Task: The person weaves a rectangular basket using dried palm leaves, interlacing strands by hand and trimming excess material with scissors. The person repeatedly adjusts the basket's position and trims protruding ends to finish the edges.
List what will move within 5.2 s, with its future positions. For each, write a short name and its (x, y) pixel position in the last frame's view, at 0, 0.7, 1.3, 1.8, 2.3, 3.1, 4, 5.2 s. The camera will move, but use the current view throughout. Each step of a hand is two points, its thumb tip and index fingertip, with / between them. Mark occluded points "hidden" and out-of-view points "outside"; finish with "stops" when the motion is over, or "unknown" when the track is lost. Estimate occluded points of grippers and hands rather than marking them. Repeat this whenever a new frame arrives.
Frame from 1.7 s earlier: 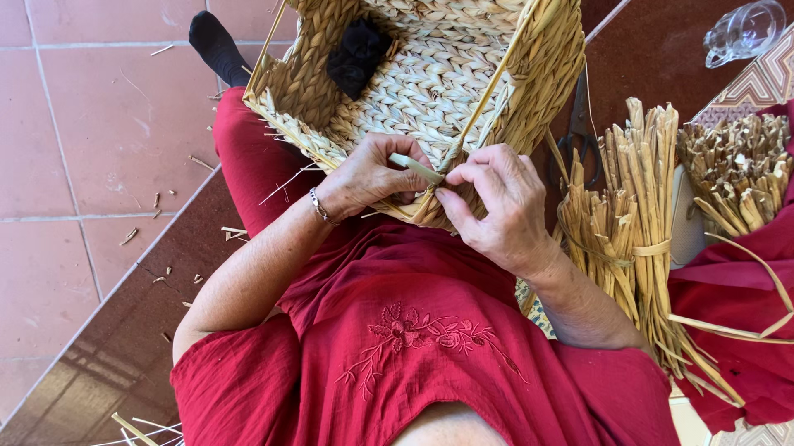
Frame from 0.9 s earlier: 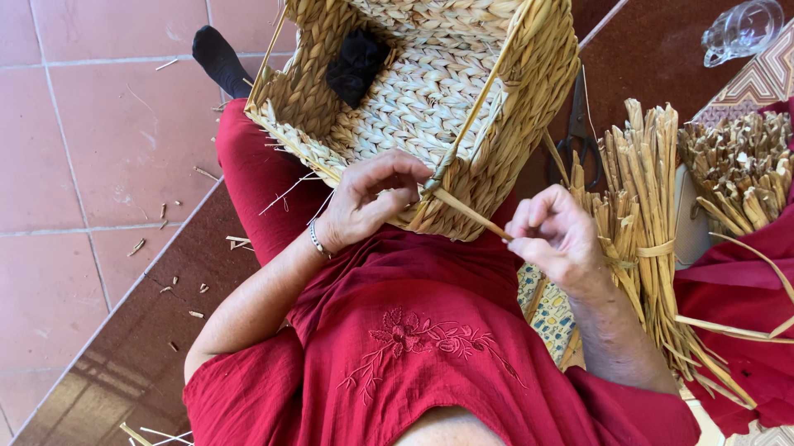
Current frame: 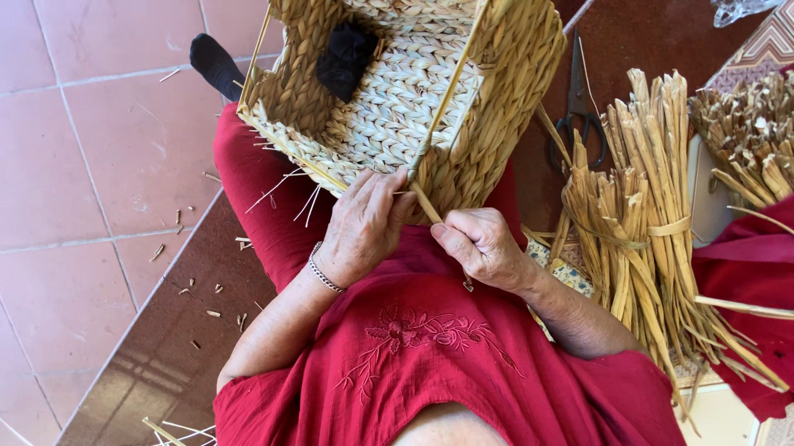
rectangular woven basket: (403, 89) (431, 80) (422, 92) (393, 106) (375, 118) (375, 121) (375, 121) (379, 127)
black-handled scissors: (578, 109) (593, 99) (577, 89) (592, 89) (529, 152) (504, 218) (510, 179) hidden
left hand: (410, 195)/(404, 171) (402, 175)/(404, 160) (398, 175)/(398, 166) (388, 183)/(383, 170) (382, 225)/(379, 211) (448, 252)/(455, 241) (374, 203)/(370, 177) (393, 217)/(385, 200)
right hand: (435, 229)/(455, 243) (585, 127)/(595, 120) (573, 91)/(574, 94) (581, 135)/(596, 103) (538, 210)/(546, 140) (496, 262)/(518, 205) (510, 224)/(531, 171) (456, 211)/(449, 195)

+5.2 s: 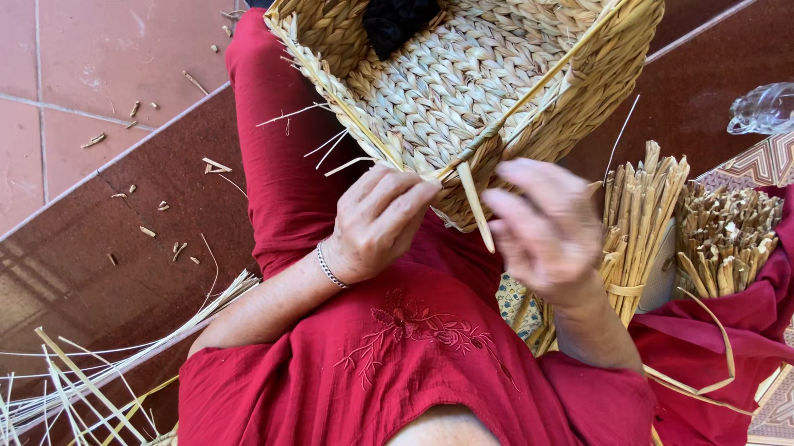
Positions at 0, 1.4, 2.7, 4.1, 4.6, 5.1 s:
rectangular woven basket: (459, 84) (476, 97) (470, 94) (459, 52) (322, 28) (334, 27)
left hand: (426, 197)/(434, 181) (427, 237)/(443, 215) (436, 197)/(434, 184) (349, 190)/(354, 182) (273, 120)/(274, 61) (317, 111)/(255, 61)
right hand: (499, 219)/(502, 200) (450, 209)/(467, 201) (438, 212)/(474, 174) (430, 123)/(479, 158) (636, 33)/(568, 79) (486, 103)/(475, 106)

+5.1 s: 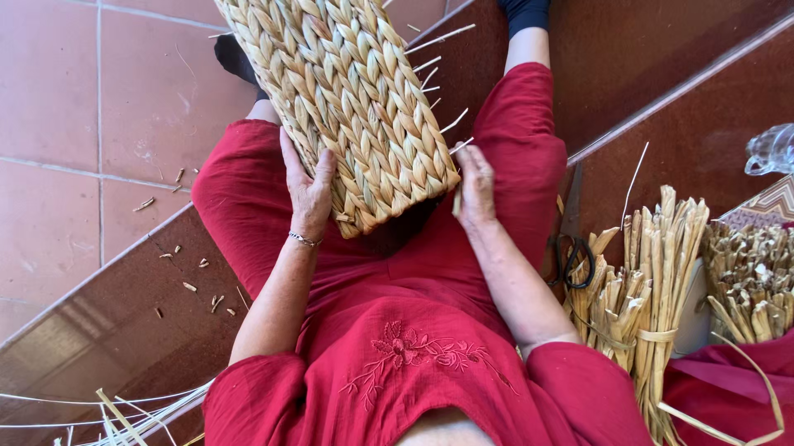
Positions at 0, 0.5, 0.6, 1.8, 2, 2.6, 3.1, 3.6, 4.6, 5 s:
rectangular woven basket: (341, 99) (359, 124) (360, 127) (387, 141) (386, 141) (389, 144) (385, 123) (363, 113) (351, 97) (351, 95)
black-handled scissors: (571, 229) (571, 229) (571, 229) (501, 243) (455, 235) (437, 236) (540, 213) (497, 184) (480, 139) (476, 140)
left hand: (328, 154)/(285, 124) (316, 153)/(285, 127) (310, 155)/(287, 129) (359, 226)/(351, 222) (359, 225)/(349, 223) (364, 226)/(353, 227) (358, 209)/(308, 164) (381, 206)/(322, 153) (380, 213)/(320, 157) (380, 214)/(319, 159)
right hand: (462, 143)/(454, 147) (564, 243)/(580, 235) (567, 243)/(582, 238) (500, 267)/(520, 224) (463, 258)/(461, 218) (444, 258)/(443, 218) (533, 246)/(539, 207) (494, 206)/(500, 178) (457, 182)/(490, 132) (462, 162)/(471, 141)

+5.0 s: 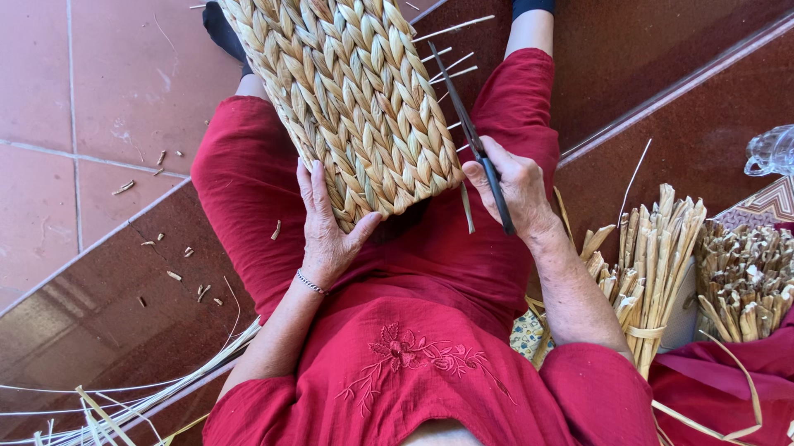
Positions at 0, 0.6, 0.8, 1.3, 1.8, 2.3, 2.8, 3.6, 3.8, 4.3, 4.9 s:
rectangular woven basket: (345, 93) (348, 94) (349, 95) (342, 92) (338, 89) (336, 90) (339, 93) (342, 117) (349, 116) (352, 123) (373, 103)
black-handled scissors: (478, 146) (478, 138) (467, 119) (466, 102) (430, 39) (422, 21) (614, 86) (682, 226) stops
left hand: (378, 217)/(312, 163) (380, 222)/(318, 168) (382, 222)/(319, 169) (380, 223)/(317, 169) (381, 224)/(317, 173) (381, 227)/(316, 177) (337, 230)/(283, 177) (323, 234)/(292, 170) (322, 235)/(293, 167) (311, 227)/(293, 191) (286, 176)/(307, 153)
right hand: (462, 166)/(472, 142) (490, 161)/(482, 134) (470, 142)/(471, 114) (467, 128)/(466, 110) (445, 63)/(442, 46) (438, 49)/(433, 69) (582, 117)/(609, 103) (660, 209)/(669, 203) (532, 126)/(553, 98) (461, 85)/(468, 74) (420, 72)/(428, 19)

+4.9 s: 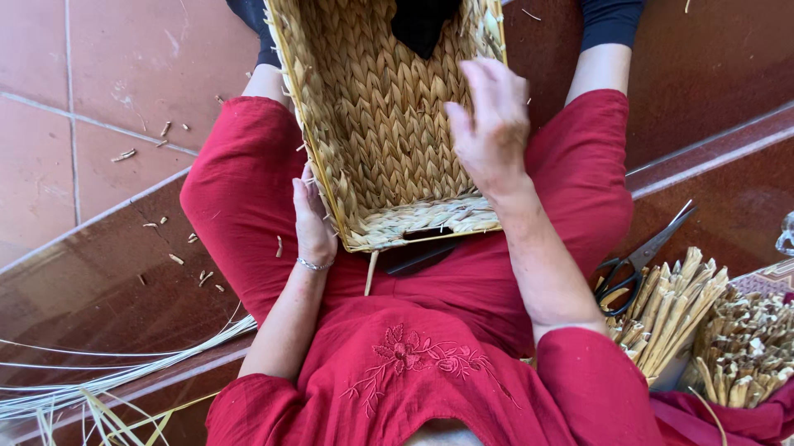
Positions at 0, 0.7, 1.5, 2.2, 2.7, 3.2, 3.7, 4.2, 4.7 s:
rectangular woven basket: (395, 118) (369, 93) (332, 68) (349, 68) (400, 112) (400, 112) (387, 122) (389, 122) (399, 125)
black-handled scissors: (640, 258) (640, 258) (640, 258) (647, 242) (655, 247) (573, 166) (490, 110) (471, 106) (455, 118)
crumpled black cloth: (424, 22) outside hidden hidden hidden outside stops
left hand: (297, 182)/(321, 160) (296, 183)/(314, 165) (261, 174)/(295, 158) (288, 157)/(305, 154) (307, 145)/(295, 121) (437, 55)/(438, 47) (442, 44)/(438, 49) (428, 43)/(427, 48) (440, 41)/(438, 46)
right hand: (452, 107)/(472, 61) (418, 16)/(416, 6) unknown

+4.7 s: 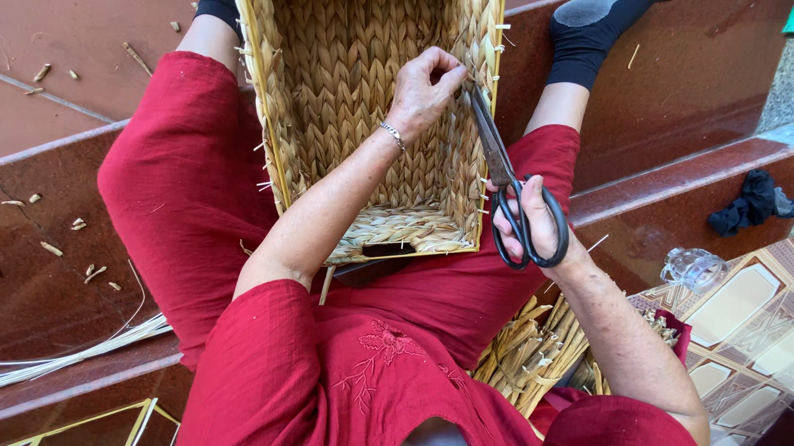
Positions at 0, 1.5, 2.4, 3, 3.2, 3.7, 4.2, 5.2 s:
rectangular woven basket: (370, 124) (380, 118) (384, 116) (384, 114) (383, 114) (390, 114) (397, 110) (415, 95)
black-handled scissors: (501, 171) (490, 165) (489, 164) (495, 90) (486, 82) (497, 110) (507, 111) outside
left hand: (464, 68)/(457, 71) (450, 56)/(449, 48) (454, 40)/(450, 40) (451, 17)/(455, 39) (450, 20)/(454, 41) outside outside outside
right hand: (540, 178)/(488, 190) (507, 181)/(479, 174) (499, 175)/(488, 160) (529, 79)/(484, 112) (506, 79)/(475, 106) (521, 120)/(486, 121) (539, 131)/(493, 121) outside/(493, 16)

